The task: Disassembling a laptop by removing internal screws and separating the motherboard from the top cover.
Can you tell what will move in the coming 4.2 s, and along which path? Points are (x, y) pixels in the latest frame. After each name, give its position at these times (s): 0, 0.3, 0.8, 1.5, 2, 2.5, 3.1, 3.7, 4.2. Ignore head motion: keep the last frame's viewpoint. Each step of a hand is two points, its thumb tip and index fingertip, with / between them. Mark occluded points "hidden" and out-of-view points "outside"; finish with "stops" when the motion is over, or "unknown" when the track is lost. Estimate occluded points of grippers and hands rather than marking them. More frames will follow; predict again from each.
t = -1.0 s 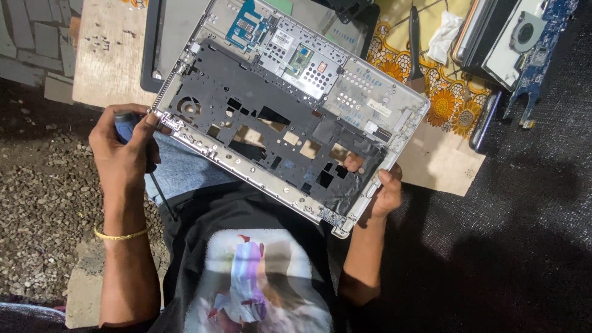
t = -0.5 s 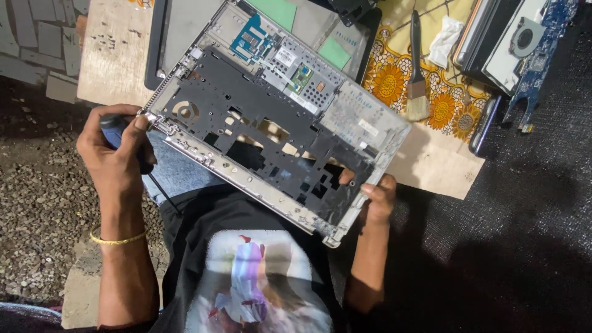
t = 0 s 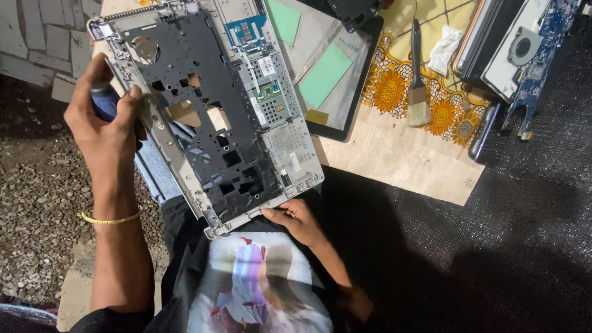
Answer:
silver and black laptop top cover: (209, 109) (209, 100) (213, 104) (308, 118) (302, 126) (260, 88) (254, 75) (255, 74) (261, 81)
blue-handled screwdriver: (113, 109) (81, 139) (160, 174) (91, 122) (131, 145) (132, 141) (127, 126) (126, 129) (130, 137)
left hand: (130, 89)/(105, 57) (107, 112)/(98, 111) (183, 162)/(173, 150) (187, 107)/(196, 56) (160, 135)/(152, 118) (163, 126)/(152, 120) (155, 109)/(144, 103) (155, 106)/(145, 85) (159, 119)/(150, 89)
right hand: (265, 213)/(276, 224) (275, 226)/(265, 218) (291, 106)/(305, 80) (334, 189)/(335, 163) (316, 187)/(300, 178) (285, 153)/(269, 167) (271, 169)/(256, 159) (360, 147)/(365, 135) (347, 142)/(357, 132)

